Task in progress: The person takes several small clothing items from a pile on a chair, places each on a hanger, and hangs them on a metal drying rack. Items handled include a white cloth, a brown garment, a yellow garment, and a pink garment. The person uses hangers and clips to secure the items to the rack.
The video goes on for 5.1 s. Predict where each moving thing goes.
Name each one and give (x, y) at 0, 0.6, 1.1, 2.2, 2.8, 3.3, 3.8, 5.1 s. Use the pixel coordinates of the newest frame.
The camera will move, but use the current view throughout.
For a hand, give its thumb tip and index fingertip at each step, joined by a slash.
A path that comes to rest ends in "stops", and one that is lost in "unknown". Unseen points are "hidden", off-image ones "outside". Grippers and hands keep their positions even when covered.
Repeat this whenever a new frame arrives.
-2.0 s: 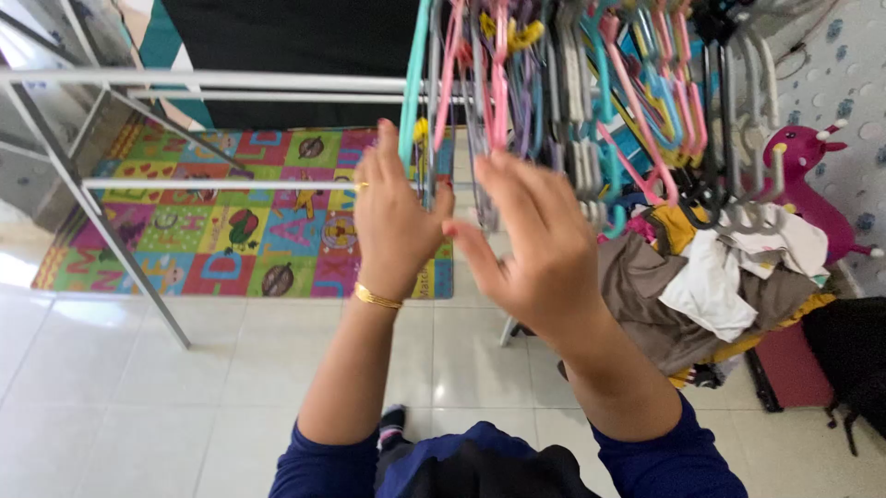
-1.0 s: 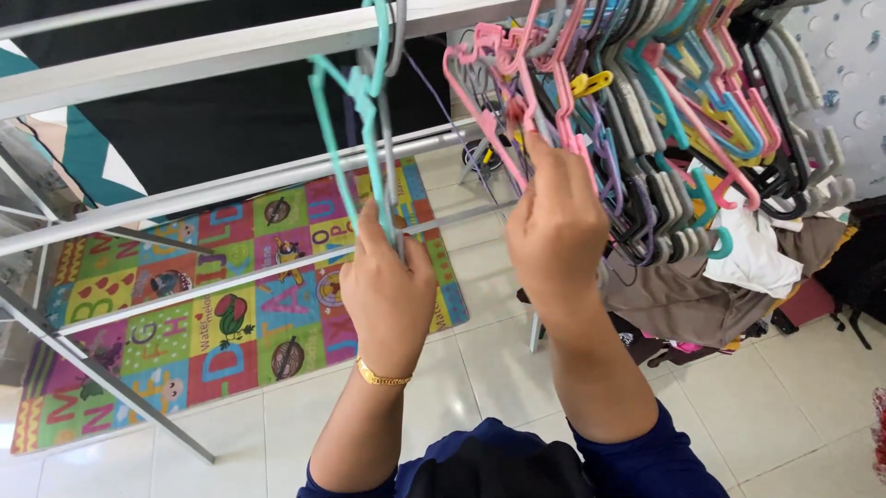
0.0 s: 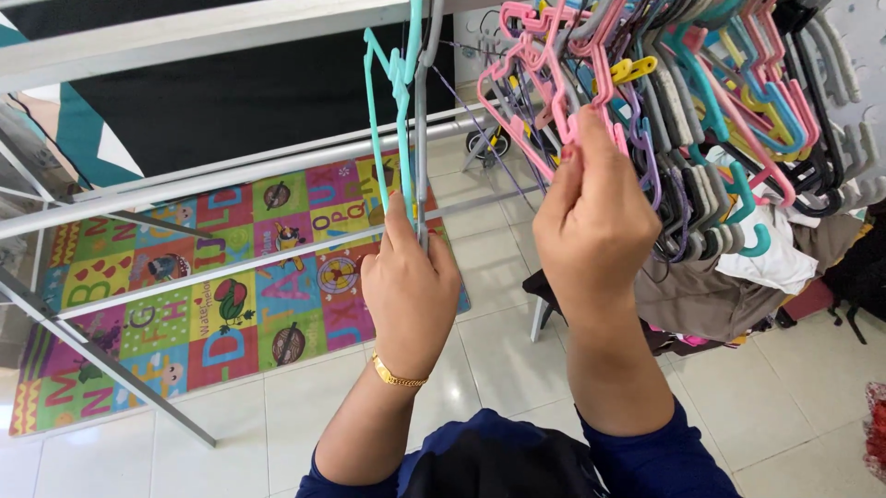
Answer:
mint green plastic hanger: (395, 118) (401, 123) (471, 199) stops
gray plastic hanger: (422, 125) (427, 130) (508, 206) stops
pink plastic hanger: (533, 90) (488, 109) (542, 172) stops
small white garment: (768, 260) (768, 260) (768, 260) (740, 264) (722, 262) (713, 283) (657, 297) (591, 332)
small white shorts with elastic waist: (823, 193) (823, 193) (823, 193) (823, 193) (823, 193) (823, 193) (799, 189) (677, 339)
left hand: (425, 238)/(396, 197) (433, 236)/(399, 197) (468, 385)/(457, 392) (691, 329)/(699, 325) (702, 341)/(700, 332) (665, 297)/(672, 305) (659, 315)/(651, 303) (632, 349)/(623, 348)
right hand: (579, 150)/(586, 117) (533, 201)/(533, 171) (490, 356)/(487, 327) (756, 312)/(765, 295) (741, 295)/(752, 290) (703, 327)/(702, 313) (783, 211)/(781, 210) (700, 296)/(707, 274)

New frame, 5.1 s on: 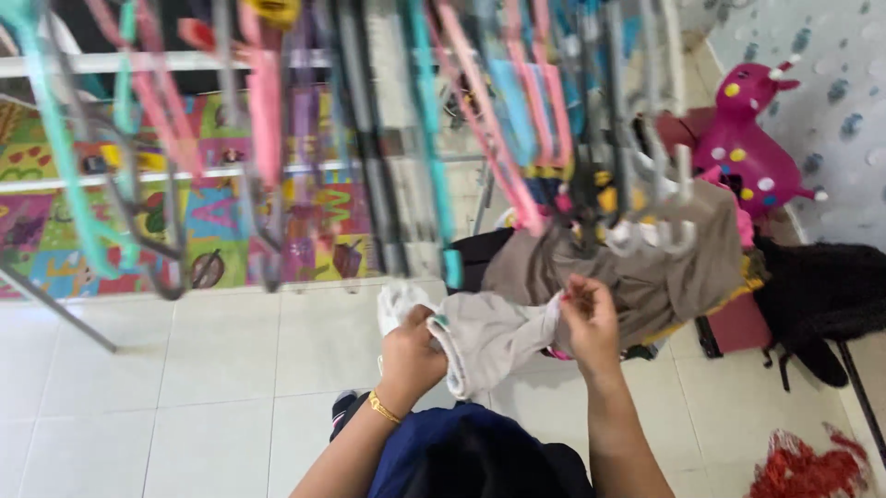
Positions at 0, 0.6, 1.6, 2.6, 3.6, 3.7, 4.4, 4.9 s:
thin purple wire hanger: hidden (281, 98) (226, 109) (266, 349) outside outside outside outside
pink clothes peg: (208, 39) (208, 39) (239, 1) (256, 324) outside outside outside outside
small white garment: (401, 307) (258, 375) hidden (19, 450) hidden hidden outside outside
small white shorts with elastic waist: (496, 336) (347, 325) (282, 314) (194, 372) outside outside outside outside
left hand: (452, 336)/(443, 333) (342, 341)/(316, 349) (285, 336)/(262, 336) (228, 359)/(195, 362) (33, 254)/(16, 239) (39, 254)/(35, 233) outside/(14, 178) outside
right hand: (560, 302)/(572, 280) (330, 363)/(329, 345) (303, 236)/(308, 223) (327, 459)/(313, 459) (79, 341)/(57, 349) (40, 331)/(31, 343) (28, 254)/(48, 255) (31, 224)/(40, 200)

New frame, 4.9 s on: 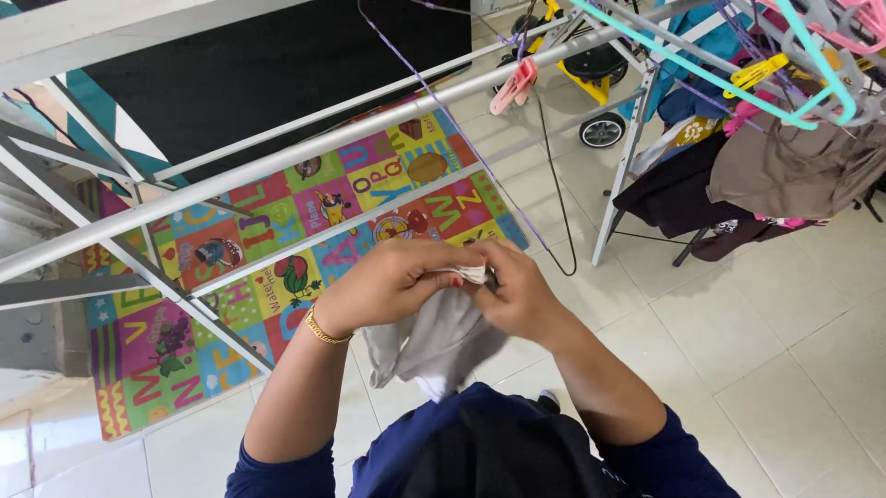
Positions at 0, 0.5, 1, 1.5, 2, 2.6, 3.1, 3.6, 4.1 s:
thin purple wire hanger: (491, 118) (491, 118) (491, 118) (482, 112) (465, 117) (464, 113) stops
small white garment: (385, 353) (383, 322) (414, 278) (426, 247) (438, 315) (418, 289) (427, 273) (432, 278) (423, 287)
small white shorts with elastic waist: (450, 332) (465, 279) (479, 234) (520, 208) (506, 240) (497, 244) (500, 235) (505, 237) (512, 235)
left hand: (463, 275)/(486, 263) (394, 259)/(412, 236) (405, 173)/(414, 153) (457, 142)/(436, 90) (444, 222)/(417, 209) (436, 180)/(419, 177) (435, 174)/(425, 179) (441, 183)/(428, 188) (440, 181)/(427, 187)
right hand: (459, 279)/(463, 252) (524, 294)/(500, 257) (571, 255)/(570, 239) (609, 227)/(613, 185) (589, 238)/(595, 202) (586, 237)/(600, 204) (581, 223)/(589, 221) (582, 224)/(588, 219) (578, 249)/(600, 260)

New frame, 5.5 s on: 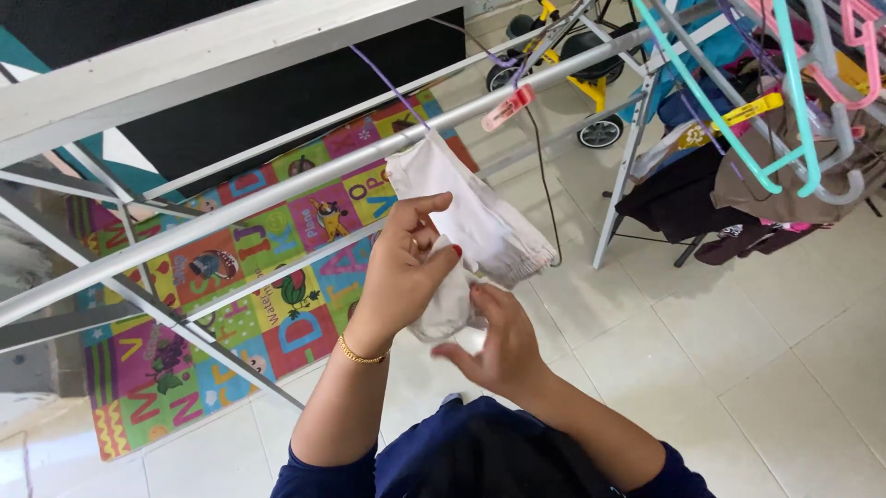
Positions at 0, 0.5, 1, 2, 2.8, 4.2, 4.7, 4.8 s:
thin purple wire hanger: (478, 118) (478, 118) (478, 118) (478, 118) (478, 118) (528, 161) (516, 175) (515, 171)
small white garment: (446, 304) (464, 279) (469, 311) (481, 322) (446, 195) (429, 227) (421, 240) (423, 243)
small white shorts with elastic waist: (478, 210) (478, 210) (478, 210) (478, 210) (478, 210) (573, 274) stops
left hand: (441, 248)/(435, 197) (433, 282)/(449, 233) (467, 324)/(448, 259) (451, 323)/(450, 280) (399, 182)/(380, 172) (353, 173)/(328, 180) (388, 227)/(365, 192) (388, 243)/(367, 215)
right hand: (429, 348)/(473, 291) (485, 289)/(470, 277) (489, 274)/(476, 276) (491, 364)/(489, 323) (471, 189)/(502, 145) (524, 201)/(531, 215) (507, 238)/(509, 218) (510, 233)/(511, 221)

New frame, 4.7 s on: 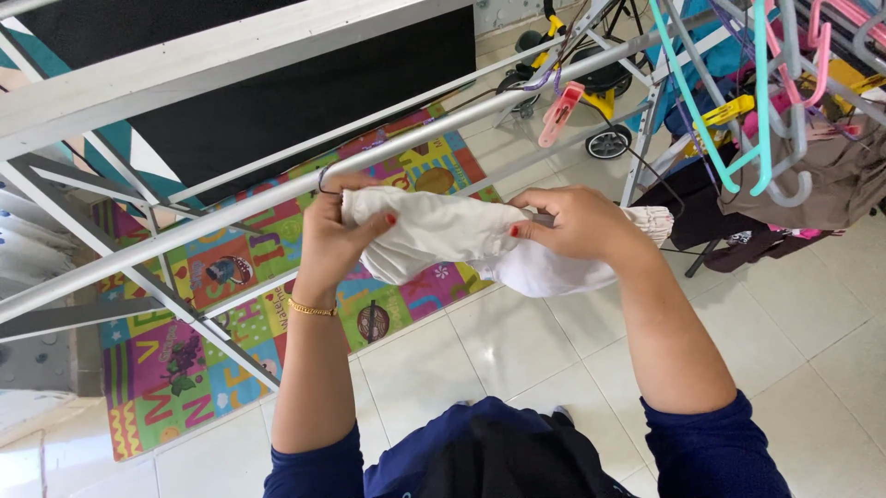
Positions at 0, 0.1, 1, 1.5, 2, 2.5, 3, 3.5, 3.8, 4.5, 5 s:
thin purple wire hanger: (512, 152) (511, 151) (502, 145) (505, 143) (511, 139) (508, 136) (514, 131) (519, 116) (558, 118) (650, 224) (501, 308)
pink clothes peg: (561, 113) (561, 113) (561, 113) (561, 113) (568, 115) (510, 180) (488, 215) (500, 199) (497, 200) (548, 279) (450, 356)
small white garment: (426, 230) (429, 234) (412, 220) (391, 211) (383, 212) (378, 218) (379, 222) (369, 213) (365, 211) (391, 270) (318, 384)
small white shorts with elastic waist: (568, 260) (567, 262) (559, 258) (562, 254) (575, 241) (575, 241) (575, 241) (575, 241) (581, 242) (635, 314) (558, 392)
left hand: (396, 216)/(375, 183) (396, 233)/(376, 206) (461, 240)/(459, 219) (488, 207)/(470, 198) (496, 217)/(486, 194) (484, 212)/(476, 209) (477, 214)/(475, 216) (476, 207)/(475, 207) (473, 205)/(472, 204) (512, 288)/(516, 282) (426, 379)/(432, 372)
right hand: (509, 230)/(511, 212) (511, 225)/(513, 215) (504, 223)/(508, 217) (508, 221)/(511, 205) (549, 137)/(562, 109) (520, 177)/(511, 164) (498, 189)/(502, 202) (518, 195)/(502, 168) (640, 184)/(632, 176) (689, 254)/(664, 261) (601, 283)/(584, 289)

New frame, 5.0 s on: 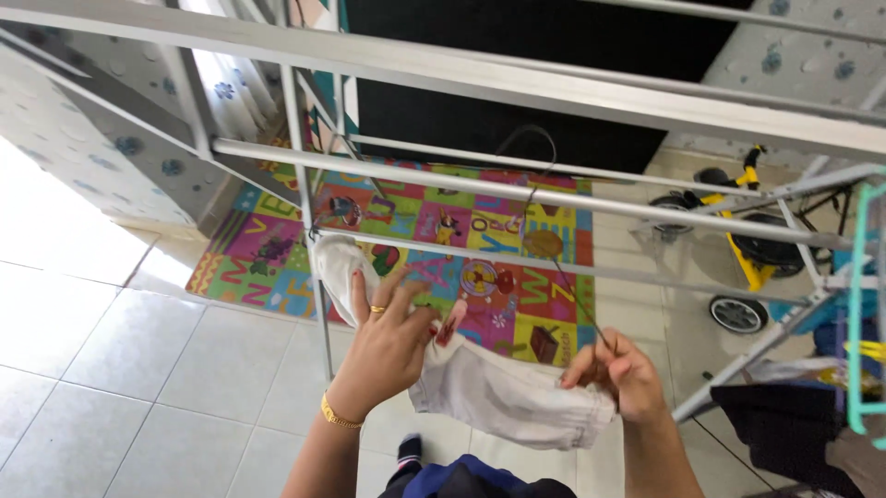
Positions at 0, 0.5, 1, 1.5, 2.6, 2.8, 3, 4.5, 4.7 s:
thin purple wire hanger: (505, 277) (541, 15) hidden hidden hidden hidden hidden hidden hidden
pink clothes peg: (450, 324) outside outside outside hidden hidden hidden hidden hidden
small white garment: (346, 274) outside outside outside hidden hidden hidden hidden hidden
small white shorts with elastic waist: (509, 396) (441, 130) outside outside outside hidden hidden hidden hidden
left hand: (420, 329)/(429, 329) (372, 260)/(354, 215) (348, 208)/(336, 167) (332, 163)/(325, 123) (427, 266)/(437, 231) (451, 291)/(469, 259) (497, 342)/(524, 312) outside outside
right hand: (620, 366)/(603, 366) (616, 85)/(588, 114) outside outside (486, 242)/(487, 227) (544, 312)/(547, 294) (600, 397)/(601, 380) outside outside

